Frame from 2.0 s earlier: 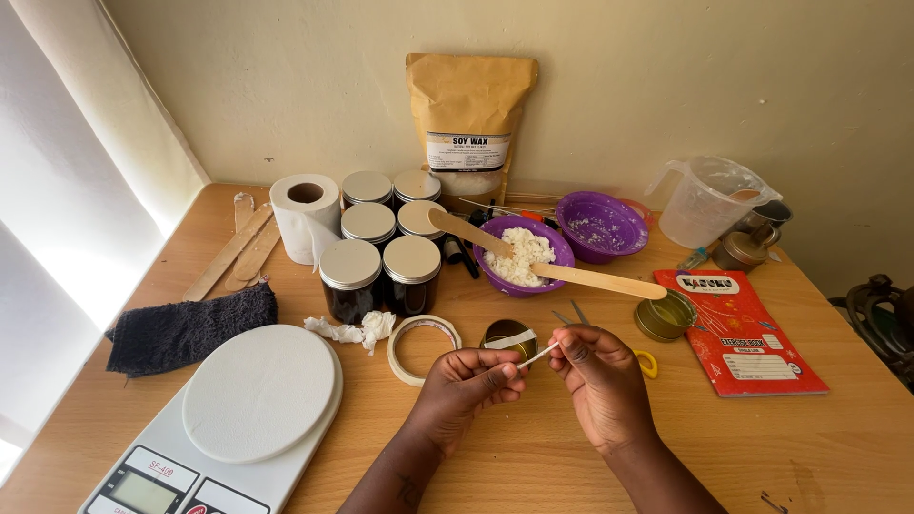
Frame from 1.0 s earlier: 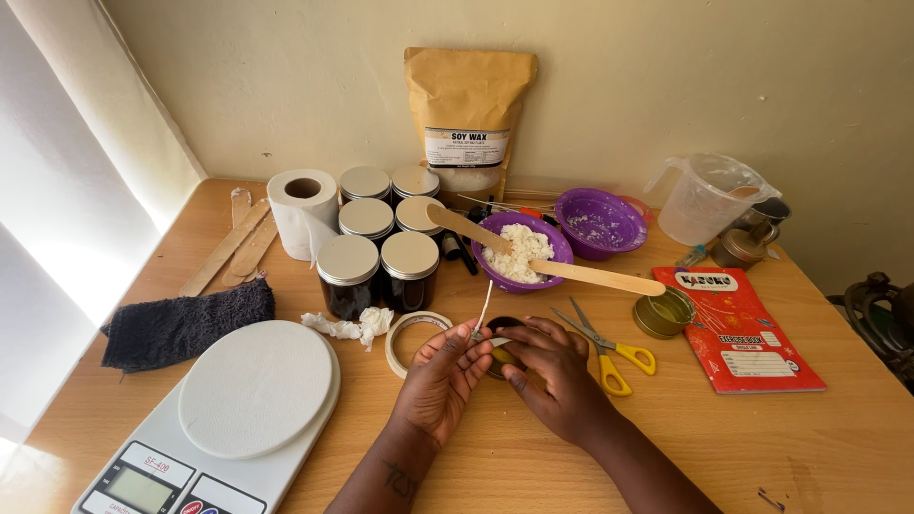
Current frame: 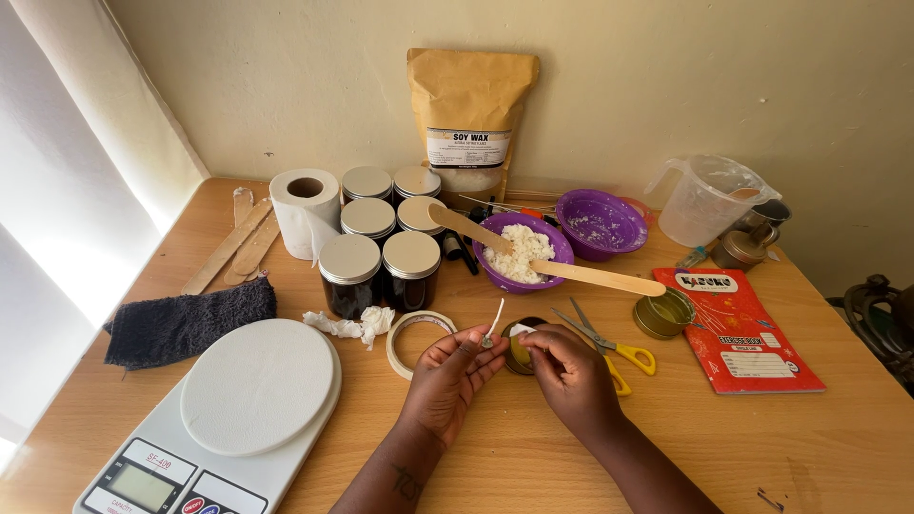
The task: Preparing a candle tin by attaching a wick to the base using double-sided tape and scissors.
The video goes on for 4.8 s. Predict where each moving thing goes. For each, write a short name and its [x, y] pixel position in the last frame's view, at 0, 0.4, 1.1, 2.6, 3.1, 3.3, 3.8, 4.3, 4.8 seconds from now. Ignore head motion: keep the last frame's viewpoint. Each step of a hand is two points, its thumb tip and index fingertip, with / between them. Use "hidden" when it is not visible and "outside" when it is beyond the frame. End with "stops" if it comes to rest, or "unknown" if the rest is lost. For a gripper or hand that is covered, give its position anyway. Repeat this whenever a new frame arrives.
white candle wick with metal tab: [496, 321] [526, 329] [546, 368] [509, 342] [508, 359] [508, 358] [523, 338] [513, 337] [526, 336]
short strip of white tape: [521, 330] [517, 347] [500, 326] [535, 338] [527, 338] [523, 340] [506, 354] [495, 355] [514, 361]
open gold candle tin: [524, 347] [528, 367] [531, 379] stops
left hand: [479, 336]/[491, 327] [499, 350]/[511, 343] [519, 363]/[524, 355] [493, 345]/[492, 338] [498, 349]/[503, 346] [498, 348]/[502, 347] [497, 355]/[493, 351] [497, 351]/[489, 350] [502, 355]/[499, 356]
right hand: [532, 349]/[521, 341] [539, 342]/[544, 319] [514, 337]/[504, 318] [549, 339]/[525, 333] [536, 345]/[510, 333] [533, 345]/[507, 337] [543, 351]/[509, 335] [552, 336]/[555, 316] [512, 361]/[507, 344]

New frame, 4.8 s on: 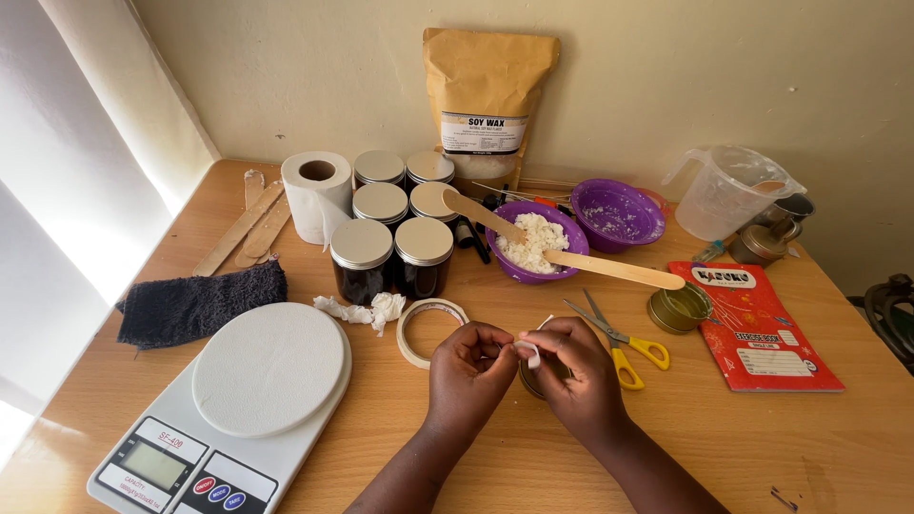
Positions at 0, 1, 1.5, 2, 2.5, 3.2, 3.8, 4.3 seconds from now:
white candle wick with metal tab: [540, 327] [517, 348] [516, 351] [520, 345] [529, 327] [510, 351] [512, 341] [497, 336]
short strip of white tape: [527, 351] [533, 339] [536, 338] [546, 331] [621, 294] [594, 314] [589, 327] [589, 327]
left hand: [515, 345]/[512, 346] [515, 349]/[515, 343] [515, 351]/[517, 345] [527, 353]/[520, 339] [517, 344]/[516, 333] [503, 346]/[502, 336] [506, 353]/[506, 352] [394, 324]/[414, 326]
right hand: [525, 351]/[521, 334] [555, 330]/[549, 311] [560, 328]/[560, 308] [571, 320]/[570, 307] [634, 324]/[644, 283] [595, 311]/[606, 301] [601, 304]/[604, 295] [409, 318]/[383, 302]

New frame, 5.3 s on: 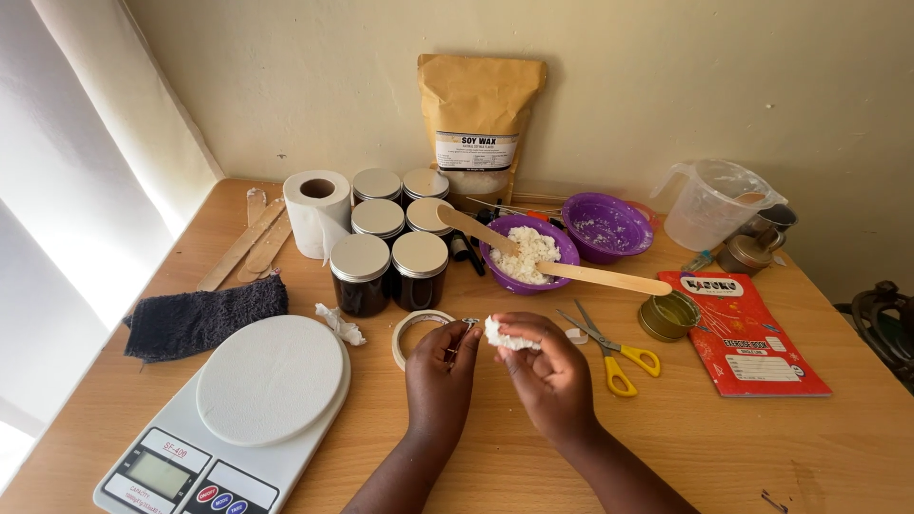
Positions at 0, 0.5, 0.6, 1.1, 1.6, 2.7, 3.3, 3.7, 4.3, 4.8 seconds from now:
white candle wick with metal tab: [460, 337] [459, 322] [463, 322] [493, 340] [487, 342] hidden [494, 343] [494, 343] [490, 354] [483, 357]
crumpled white tissue wad: [508, 337] [503, 344] [505, 341] [522, 333] [517, 335] [527, 354] [530, 340] [533, 340] [529, 343] [520, 347]
left hand: [478, 329]/[477, 333] [462, 325]/[468, 324] [467, 326]/[474, 326] [500, 343]/[504, 342] [496, 342]/[503, 333] [507, 349]/[512, 348] [501, 346]/[507, 345] [500, 344]/[507, 345] [511, 353]/[514, 351] [502, 348]/[509, 350]
right hand: [504, 353]/[500, 332] [504, 357]/[495, 343] [502, 360]/[499, 340] [517, 341]/[512, 326] [512, 345]/[509, 328] [510, 342]/[505, 333] [516, 339]/[518, 309] [519, 332]/[515, 324] [516, 339]/[510, 332] [502, 350]/[501, 334]

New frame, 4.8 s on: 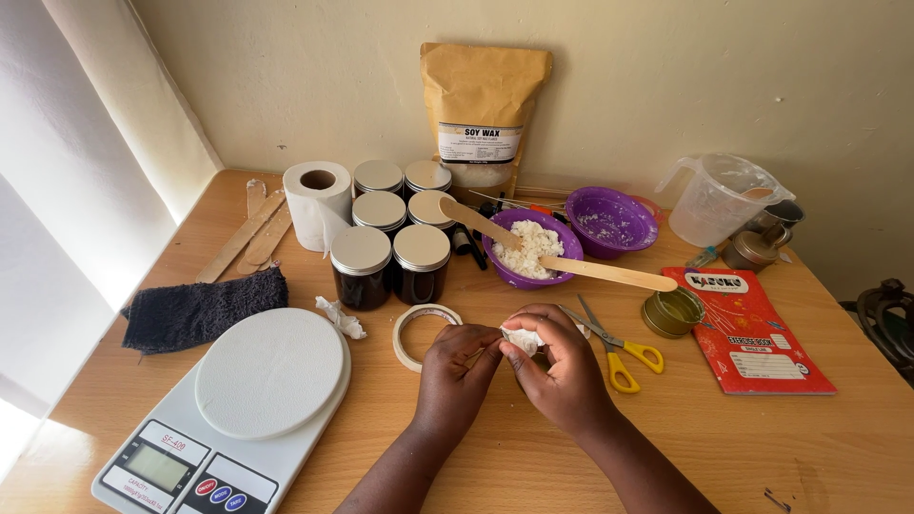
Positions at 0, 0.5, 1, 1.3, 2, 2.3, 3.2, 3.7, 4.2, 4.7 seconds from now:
white candle wick with metal tab: [484, 350] [484, 350] [485, 328] [500, 334] [495, 344] [492, 347] [500, 354] [496, 337] [497, 338] [484, 346]
crumpled white tissue wad: [523, 340] [523, 344] [540, 341] [546, 328] [528, 336] [525, 335] [544, 340] [547, 330] [532, 338] [526, 340]
left hand: [504, 341]/[511, 342] [504, 341]/[511, 348] [491, 330]/[495, 332] [503, 336]/[509, 339] [508, 341]/[510, 340] [508, 342]/[510, 342] [519, 353]/[522, 358] [506, 337]/[507, 341] stops
right hand: [504, 343]/[503, 326] [510, 342]/[502, 339] [522, 343]/[515, 344] [531, 323]/[523, 317] [519, 331]/[509, 319] [513, 335]/[505, 319] [518, 339]/[515, 338] [532, 323]/[543, 315] [521, 334]/[513, 328] [516, 344]/[501, 330]

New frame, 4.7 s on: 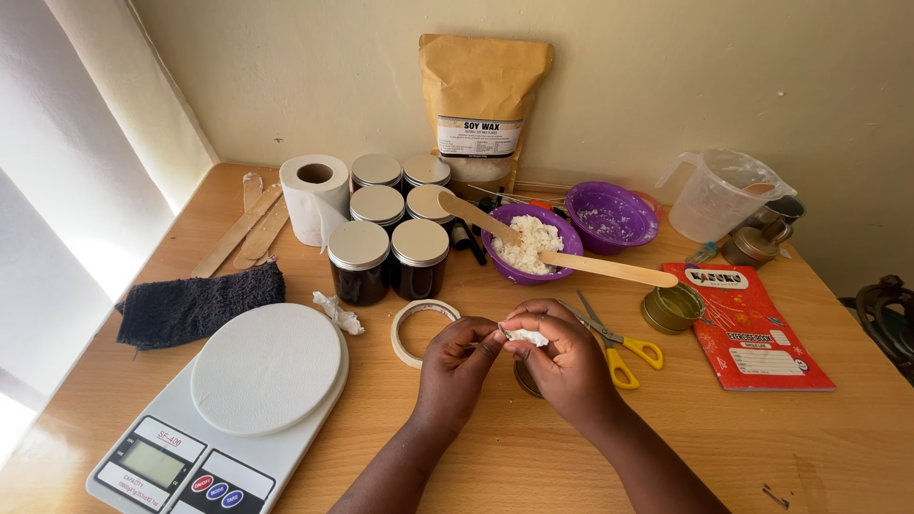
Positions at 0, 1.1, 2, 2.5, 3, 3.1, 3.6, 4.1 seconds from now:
white candle wick with metal tab: [483, 343] [491, 327] [495, 336] [482, 344] [481, 347] [482, 346] [506, 341] [489, 359]
crumpled white tissue wad: [526, 337] [542, 328] [528, 319] [514, 328] [505, 327] [506, 328] [522, 318] [516, 332]
left hand: [503, 332]/[508, 343] [493, 328]/[502, 327] [504, 336]/[509, 341] [504, 333]/[507, 340] [505, 336]/[506, 345] [504, 338]/[506, 347] [479, 314]/[488, 311] [505, 335]/[500, 330]
right hand: [515, 340]/[501, 327] [519, 329]/[522, 313] [536, 314]/[528, 302] [515, 328]/[503, 314] [507, 334]/[499, 323] [509, 333]/[501, 328] [531, 318]/[520, 311] [514, 332]/[511, 323]

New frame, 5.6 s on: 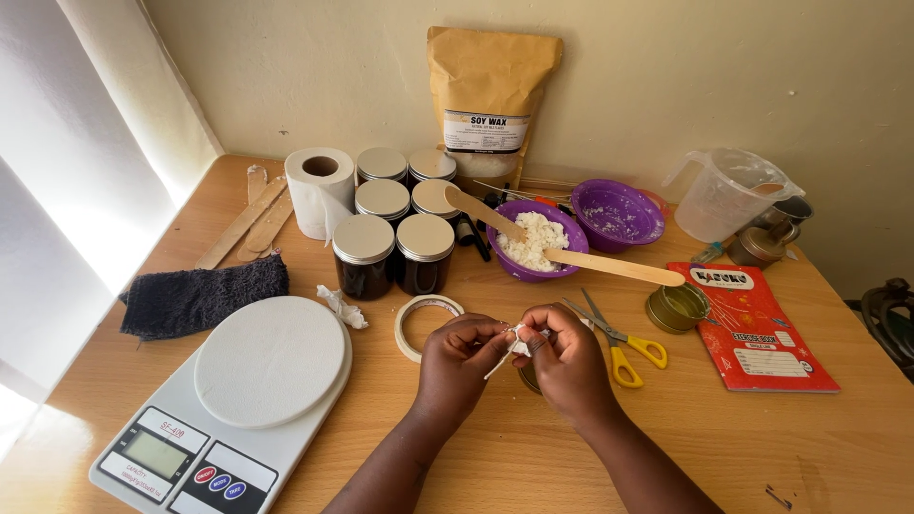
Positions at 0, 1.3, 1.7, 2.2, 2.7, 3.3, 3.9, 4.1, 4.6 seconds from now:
white candle wick with metal tab: [500, 361] [527, 346] [528, 339] [516, 353] [513, 335] [500, 347] [488, 337] [483, 332] [491, 339]
crumpled white tissue wad: [520, 340] [513, 331] [512, 339] [502, 350] [516, 337] [517, 343] [511, 332] [507, 329] [504, 336]
left hand: [511, 335]/[507, 328] [514, 345]/[503, 327] [512, 338]/[513, 346] [489, 331]/[501, 350] [515, 334]/[513, 324] [513, 335]/[508, 328] [499, 326]/[501, 325] [497, 325]/[497, 320] [506, 334]/[508, 334]
right hand: [522, 330]/[519, 330] [525, 324]/[520, 325] [516, 336]/[515, 335] [501, 348]/[502, 345] [519, 331]/[519, 330] [517, 328]/[514, 337] [526, 323]/[508, 312] [526, 324]/[511, 314] [513, 332]/[507, 328]

